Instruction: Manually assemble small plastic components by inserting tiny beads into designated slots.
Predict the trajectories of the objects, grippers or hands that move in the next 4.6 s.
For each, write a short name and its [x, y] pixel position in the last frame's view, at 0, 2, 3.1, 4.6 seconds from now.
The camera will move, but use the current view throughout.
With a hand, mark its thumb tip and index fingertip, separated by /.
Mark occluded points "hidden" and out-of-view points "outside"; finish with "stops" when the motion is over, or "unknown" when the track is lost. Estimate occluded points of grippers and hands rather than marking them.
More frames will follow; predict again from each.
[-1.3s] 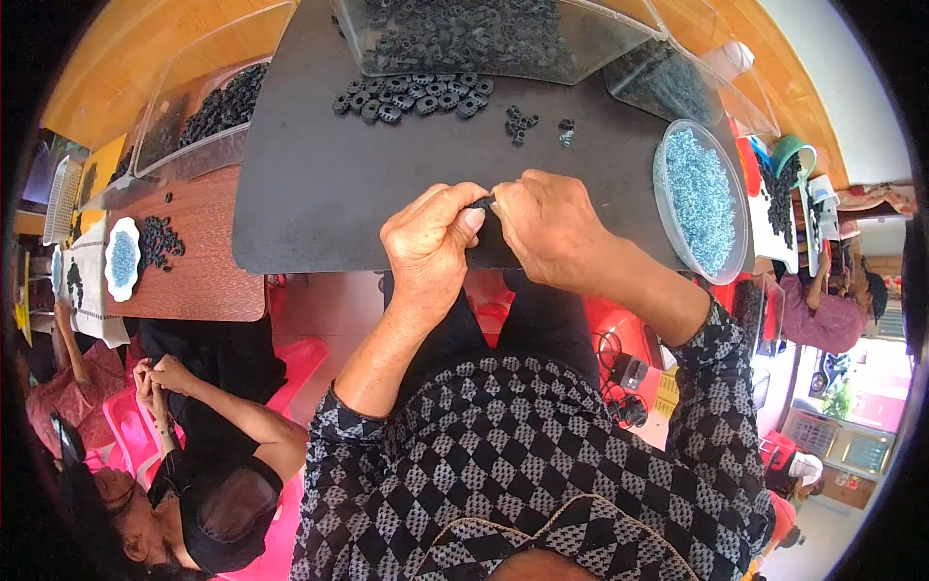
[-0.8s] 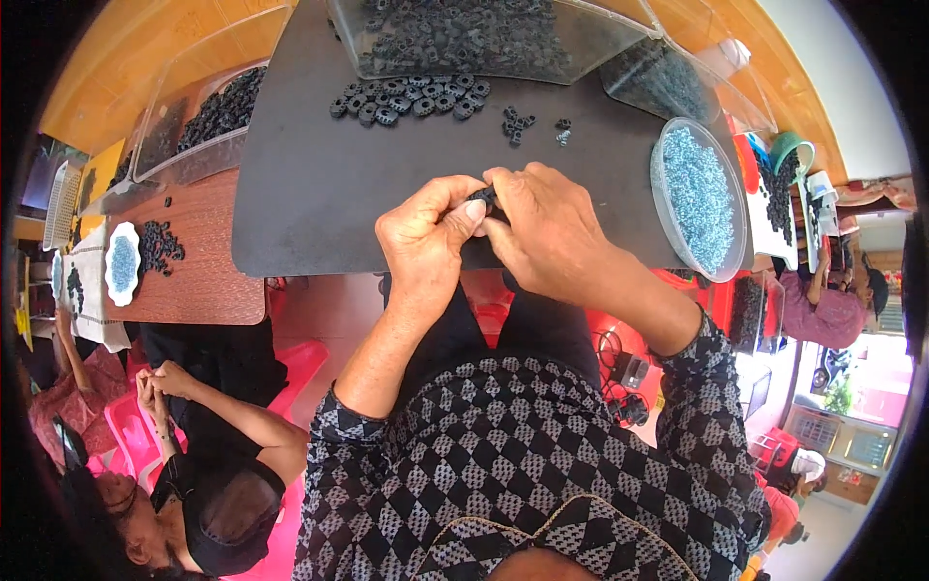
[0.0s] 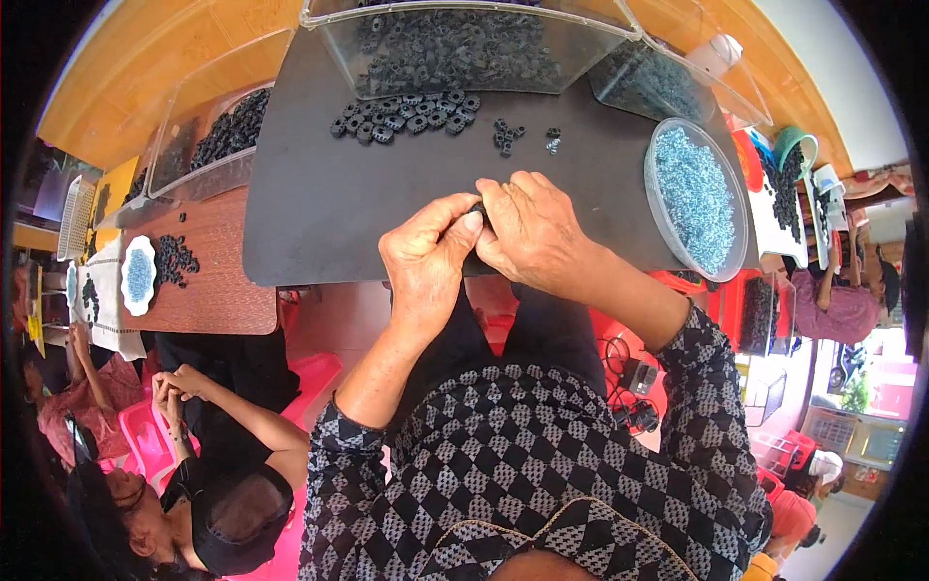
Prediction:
black oval cord lock housing: [338, 128] hidden [469, 186] [482, 201]
tiny silver-blue spring: [555, 142] [544, 145] [518, 174] hidden
tiny silver-blue spring: [550, 147] [540, 148] [508, 179] [543, 169]
left hand: [472, 216]/[472, 202] [421, 190]/[440, 168] [452, 180]/[455, 168] [482, 206]/[480, 192]
right hand: [480, 230]/[491, 203] [553, 155]/[558, 148] [525, 183]/[531, 168] [561, 147]/[558, 135]

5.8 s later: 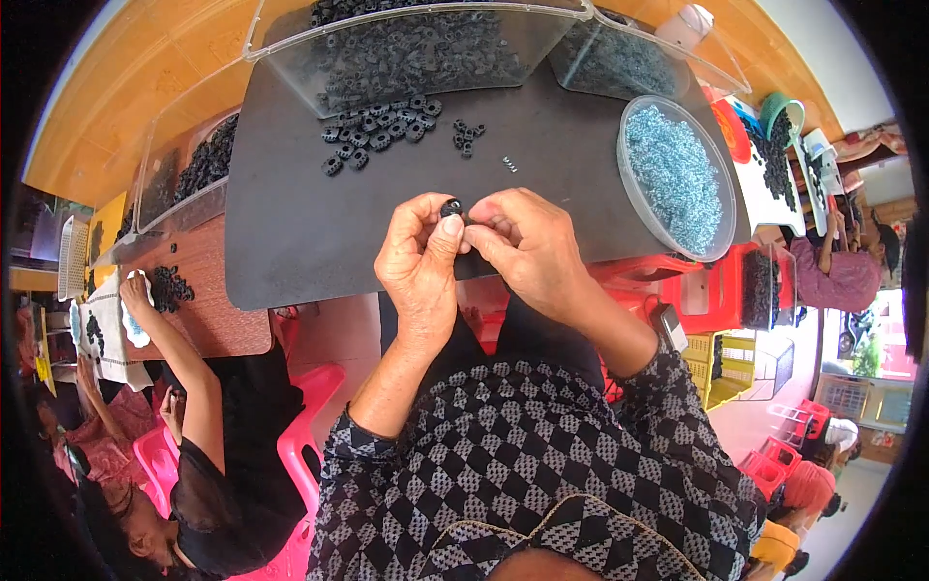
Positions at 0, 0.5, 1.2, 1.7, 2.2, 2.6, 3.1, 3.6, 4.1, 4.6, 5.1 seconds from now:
black oval cord lock housing: [451, 209] [451, 210] [462, 228] [456, 226] [464, 232] [466, 235] [471, 236] [472, 238] [471, 241] [472, 238] [470, 233]
small black plastic plunger: [489, 180] [468, 218] [482, 219] [476, 221] [471, 224] [469, 223] [476, 226] [477, 230] [478, 237] [479, 231] hidden
left hand: [459, 216]/[453, 204] [452, 220]/[445, 201] [466, 238]/[460, 216] [458, 233]/[460, 216] [468, 239]/[466, 220] [472, 241]/[468, 224] [474, 241]/[472, 227] [475, 244]/[473, 232] [474, 249]/[471, 235] [478, 246]/[473, 231] [472, 237]/[473, 226]
right hand: [473, 236]/[484, 222] [472, 230]/[477, 212] [497, 221]/[494, 212] [492, 226]/[488, 221] [485, 222]/[485, 214] [483, 225]/[499, 224] [487, 232]/[508, 230] [491, 242]/[510, 233] [501, 256]/[508, 239] [501, 246]/[495, 231] [489, 251]/[493, 233]

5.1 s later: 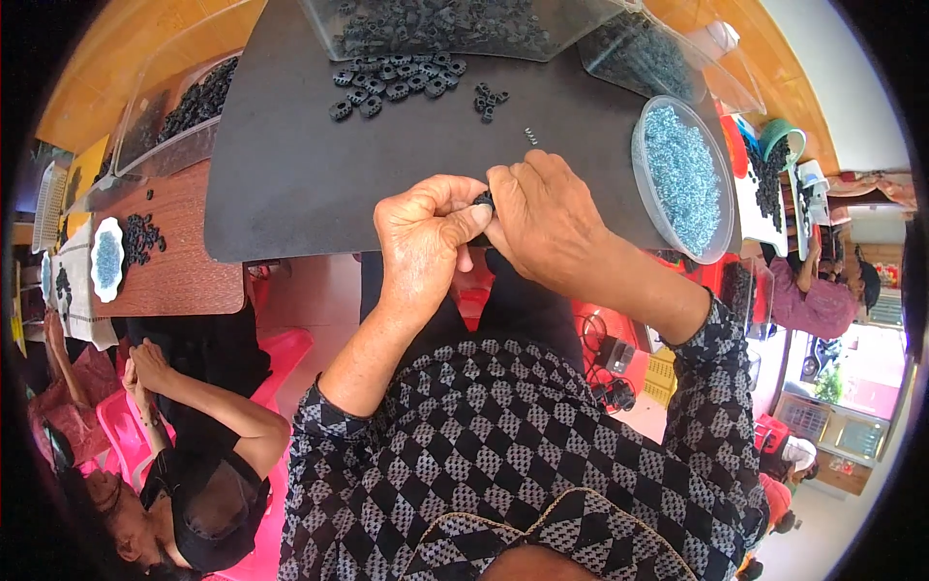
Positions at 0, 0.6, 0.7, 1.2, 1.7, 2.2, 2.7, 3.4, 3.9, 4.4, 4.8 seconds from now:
black oval cord lock housing: [483, 200] [477, 194] [476, 193] [478, 184] [472, 191] [492, 191] [683, 3] hidden hidden hidden hidden
black oval cord lock housing: [341, 109] [341, 109] [341, 109] [341, 109] [341, 109] [341, 109] [346, 110] [343, 130] [431, 154] [453, 164] [460, 169]
tiny silver-blue spring: [531, 137] [531, 137] [531, 137] [531, 137] [531, 137] [531, 137] [531, 137] [531, 137] [531, 131] [524, 128] [481, 160]
left hand: [486, 205]/[487, 194] [480, 199]/[482, 192] [479, 197]/[480, 192] [476, 189]/[476, 182] [476, 190]/[478, 186] [473, 191]/[481, 185] [331, 108]/[323, 94] [343, 136]/[334, 125] [433, 161]/[428, 144] [456, 173]/[450, 154] [461, 182]/[460, 161]
right hand: [500, 222]/[509, 203] [486, 214]/[502, 200] [488, 212]/[503, 199] [482, 201]/[482, 151] [483, 213]/[491, 190] [497, 205]/[499, 166] [656, 7]/[673, 11] [683, 13]/[692, 14] [527, 144]/[538, 133] [526, 136]/[533, 128] [501, 161]/[494, 147]

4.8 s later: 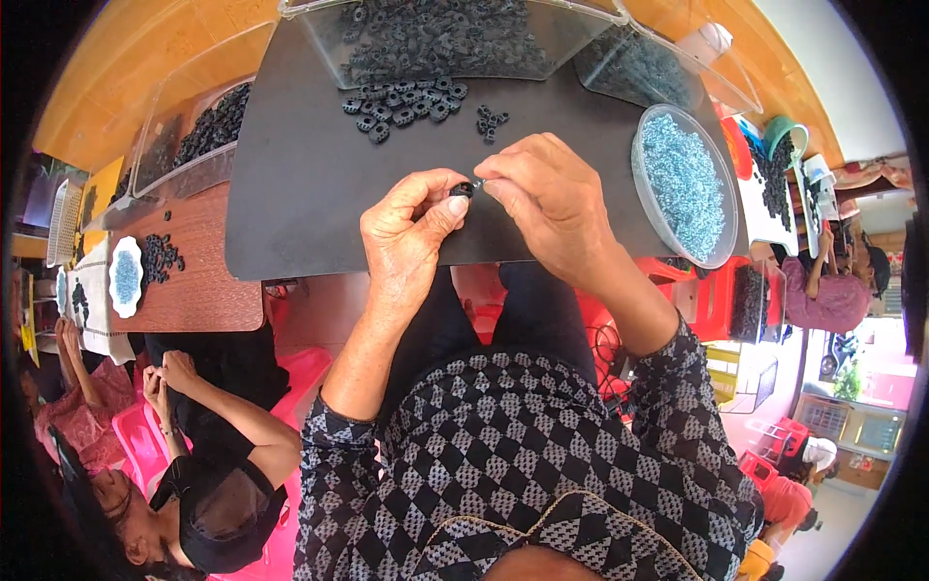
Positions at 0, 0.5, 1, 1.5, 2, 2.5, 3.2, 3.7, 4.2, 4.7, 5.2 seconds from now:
black oval cord lock housing: [462, 190] [463, 197] [465, 193] [467, 196] [458, 193] [471, 206] [475, 215] [474, 210] [475, 215] stops
small black plastic plunger: [488, 139] [488, 139] [488, 139] [510, 153] [491, 191] [489, 199] [487, 210] [488, 204] [483, 209] stops
left hand: [464, 203]/[462, 183] [465, 204]/[460, 189] [465, 202]/[460, 185] [469, 202]/[462, 188] [463, 202]/[461, 183] [475, 213]/[474, 194] [477, 223]/[479, 206] [475, 215]/[477, 196] [478, 221]/[478, 201] [480, 229]/[482, 213] [475, 224]/[474, 205]
right hand: [500, 181]/[491, 169] [489, 198]/[485, 184] [497, 146]/[509, 135] [512, 158]/[522, 147] [500, 198]/[502, 182] [505, 204]/[504, 186] [502, 212]/[495, 201] [503, 205]/[501, 199] [500, 214]/[509, 205] [502, 242]/[509, 224] [502, 214]/[497, 204]

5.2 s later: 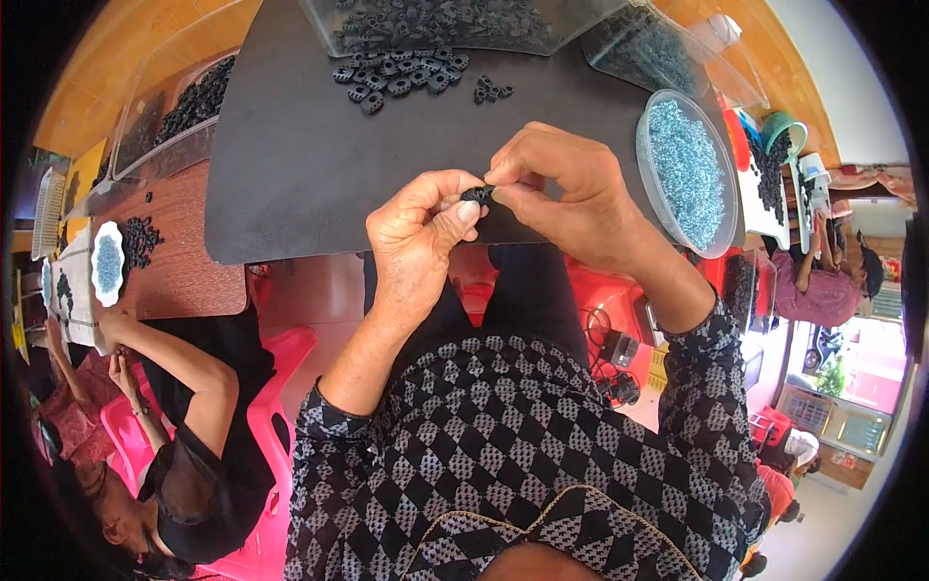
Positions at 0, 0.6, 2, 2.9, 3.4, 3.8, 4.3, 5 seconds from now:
black oval cord lock housing: [475, 196] [466, 185] [462, 183] [471, 189] [471, 192] [467, 187] [458, 178] [469, 186]
small black plastic plunger: [488, 189] [478, 177] [472, 172] [480, 184] [485, 180] [485, 167] [472, 169] [476, 177]
left hand: [475, 201]/[475, 180] [467, 189]/[468, 168] [466, 190]/[465, 167] [476, 196]/[473, 174] [472, 198]/[473, 180] [469, 193]/[468, 171] [459, 189]/[460, 162] [469, 193]/[473, 170]
right hand: [506, 190]/[502, 179] [494, 181]/[493, 168] [483, 175]/[487, 160] [494, 189]/[501, 175] [496, 185]/[500, 178] [495, 175]/[487, 163] [490, 160]/[479, 167] [490, 172]/[493, 173]

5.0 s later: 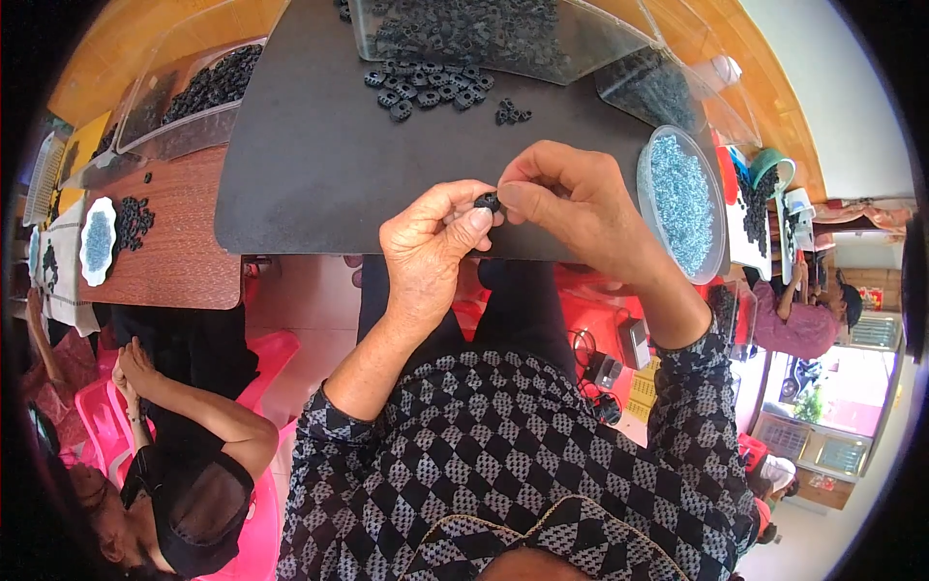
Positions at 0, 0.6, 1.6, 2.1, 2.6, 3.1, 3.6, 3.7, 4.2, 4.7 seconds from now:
black oval cord lock housing: [486, 203] [493, 213] [490, 213] [488, 212] [490, 210] [498, 206] [496, 208] [495, 203] [493, 205] [712, 51]
left hand: [487, 210]/[491, 188] [493, 220]/[497, 203] [492, 219]/[495, 205] [490, 219]/[494, 197] [490, 217]/[493, 201] [502, 217]/[498, 199] [498, 210]/[500, 198] [489, 201]/[498, 194] [481, 193]/[494, 196] [365, 133]/[363, 111]
right hand: [512, 192]/[512, 193] [513, 201]/[522, 198] [510, 207]/[516, 198] [508, 206]/[514, 200] [510, 213]/[515, 204] [508, 223]/[508, 180] [501, 227]/[505, 194] [504, 218]/[505, 182] [494, 214]/[499, 186] [706, 60]/[718, 46]

